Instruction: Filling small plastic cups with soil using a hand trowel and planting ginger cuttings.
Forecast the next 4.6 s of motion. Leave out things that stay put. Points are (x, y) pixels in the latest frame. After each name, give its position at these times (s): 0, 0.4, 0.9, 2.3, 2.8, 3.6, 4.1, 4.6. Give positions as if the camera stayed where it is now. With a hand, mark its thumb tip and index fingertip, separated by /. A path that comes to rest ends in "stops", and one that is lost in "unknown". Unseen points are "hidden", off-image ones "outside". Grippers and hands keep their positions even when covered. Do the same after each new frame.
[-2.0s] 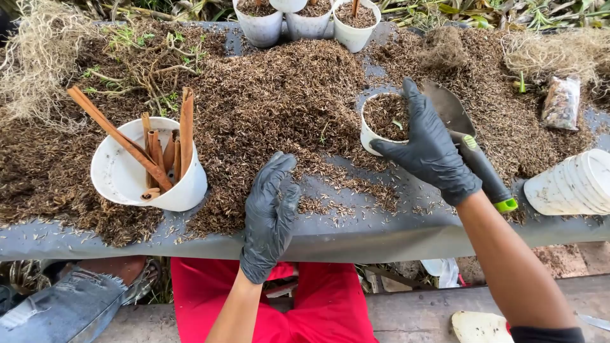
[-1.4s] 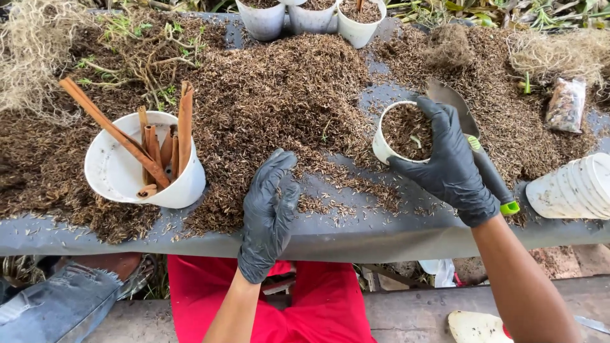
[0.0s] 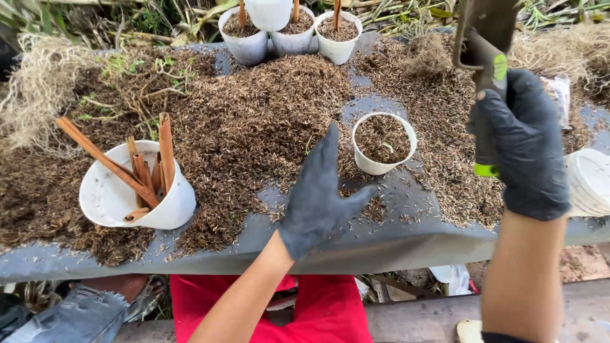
small white plastic cup filled with soil: (383, 143) (386, 135) (380, 136) (376, 128) stops
hand trowel with grey and green handle: (491, 65) (458, 55) (442, 33) (436, 61) (416, 57) (418, 59) (426, 63) (415, 59)
left hand: (376, 190)/(333, 123) (394, 165)/(369, 85) (392, 167)/(354, 94) (398, 156)/(349, 89) stops
right hand: (483, 91)/(490, 83) (453, 76)/(448, 68) (427, 70)/(438, 33) (428, 77)/(441, 56) (399, 77)/(402, 64) (404, 78)/(403, 65) (414, 77)/(417, 62) (403, 77)/(403, 70)

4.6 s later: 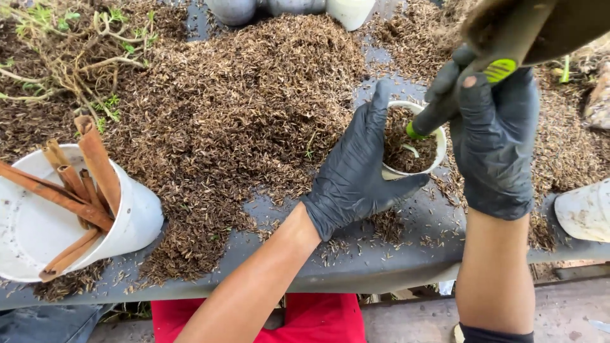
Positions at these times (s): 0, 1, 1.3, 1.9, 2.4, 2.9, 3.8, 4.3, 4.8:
hand trowel with grey and green handle: (501, 57) (495, 69) (484, 71) (477, 70) (495, 62) (518, 57) (517, 70) (499, 83) (514, 94)
left hand: (429, 176)/(380, 82) (428, 177)/(377, 83) (428, 178)/(367, 79) (422, 178)/(356, 74) (425, 178)/(360, 75) (422, 178)/(361, 78) (424, 177)/(361, 79) (425, 178)/(359, 76) (423, 181)/(365, 78)
right hand: (467, 79)/(461, 64) (463, 95)/(452, 78) (444, 98)/(439, 78) (435, 98)/(428, 75) (451, 84)/(445, 55) (475, 72)/(474, 50) (476, 102)/(464, 66) (456, 111)/(445, 81) (476, 124)/(463, 95)

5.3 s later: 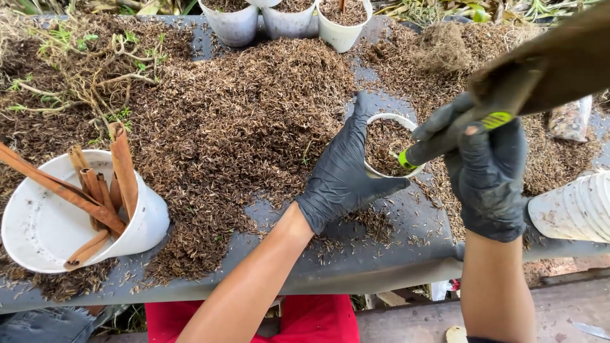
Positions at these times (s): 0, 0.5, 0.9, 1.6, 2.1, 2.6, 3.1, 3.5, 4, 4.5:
hand trowel with grey and green handle: (499, 107) (511, 91) (535, 84) (478, 93) (459, 95) (469, 82) (483, 71) (497, 87) (525, 114) (518, 127)
left hand: (411, 182)/(358, 90) (410, 184)/(356, 91) (409, 184)/(352, 88) (407, 182)/(353, 90) (408, 179)/(347, 85) (407, 180)/(355, 87) (408, 180)/(358, 90) (410, 180)/(361, 89) stops
right hand: (468, 131)/(459, 106) (476, 107)/(472, 88) (498, 103)/(495, 88) (437, 119)/(445, 97) (414, 122)/(420, 102) (422, 103)/(434, 83) (442, 92)/(451, 76) (454, 102)/(458, 91) (483, 128)/(473, 120) (472, 150)/(463, 120)

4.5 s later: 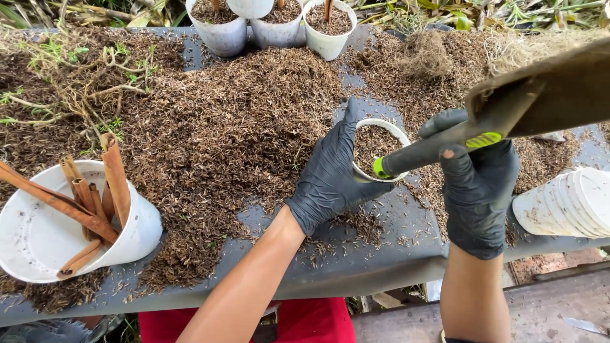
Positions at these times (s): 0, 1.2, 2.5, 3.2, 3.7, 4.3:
hand trowel with grey and green handle: (490, 128) (496, 132) (500, 106) (499, 106) (498, 108) (495, 119)
left hand: (393, 182)/(347, 99) (398, 187)/(352, 99) (388, 186)/(378, 121) (382, 183)/(390, 172) (372, 161)/(365, 140) (369, 152)/(360, 151)
right hand: (449, 150)/(441, 123) (455, 146)/(447, 132) (464, 120)/(459, 98) (462, 113)/(465, 106) (463, 115)/(465, 104) (456, 118)/(457, 109)

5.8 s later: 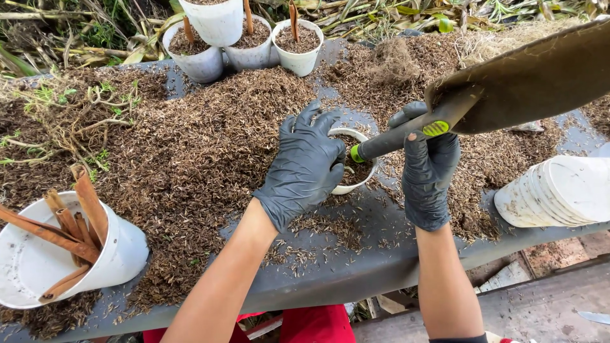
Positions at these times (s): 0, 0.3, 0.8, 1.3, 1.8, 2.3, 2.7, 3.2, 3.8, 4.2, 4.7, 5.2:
hand trowel with grey and green handle: (444, 117) (443, 119) (441, 121) (401, 101) (368, 91) (361, 103) (387, 100) (399, 95) (404, 100) (408, 93) (404, 90) (388, 99)
left hand: (341, 167)/(337, 161) (332, 154)/(331, 153) (283, 164)/(271, 163) (363, 191)/(320, 119) (360, 186)/(323, 114) (355, 189)/(319, 113) (352, 181)/(317, 119) (356, 190)/(323, 123) (351, 175)/(324, 120) (356, 186)/(326, 120) stops
right hand: (402, 119)/(403, 113) (402, 119)/(403, 113) (394, 122)/(405, 111) (352, 130)/(364, 109) (323, 129)/(334, 102) (319, 142)/(331, 114) (350, 125)/(366, 99) (356, 111)/(369, 93) (356, 114)/(369, 95) (363, 107)/(372, 91) (369, 102)/(375, 92) (354, 128)/(359, 103)

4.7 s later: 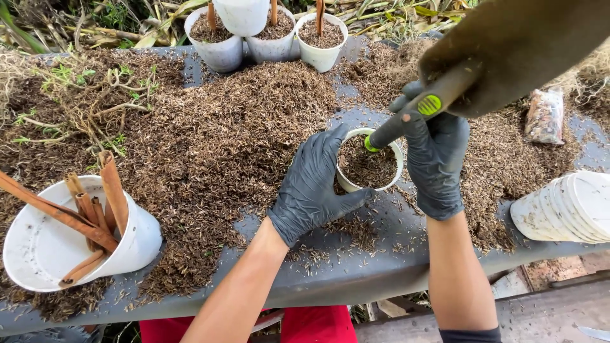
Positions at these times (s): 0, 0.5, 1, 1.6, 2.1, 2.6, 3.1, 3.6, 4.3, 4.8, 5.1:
hand trowel with grey and green handle: (437, 94) (420, 103) (450, 108) (411, 124) (448, 125) (449, 130) (455, 121) (449, 119) (394, 130) (397, 123) (402, 112)
left hand: (374, 185)/(349, 118) (376, 188)/(352, 117) (378, 198)/(350, 120) (374, 193)/(349, 121) (374, 193)/(350, 121) (377, 195)/(348, 119) (373, 195)/(349, 123) (376, 192)/(350, 117) (379, 186)/(353, 122) (380, 186)/(352, 127) (373, 172)/(347, 112)
right hand: (400, 104)/(406, 94) (383, 130)/(388, 104) (371, 131)/(381, 118) (366, 134)/(375, 126) (388, 136)/(394, 129) (411, 148)/(406, 147) (425, 141)/(413, 141) (394, 128)/(401, 118) (341, 161)/(351, 135) (342, 150)/(356, 127) (353, 136)/(364, 114)

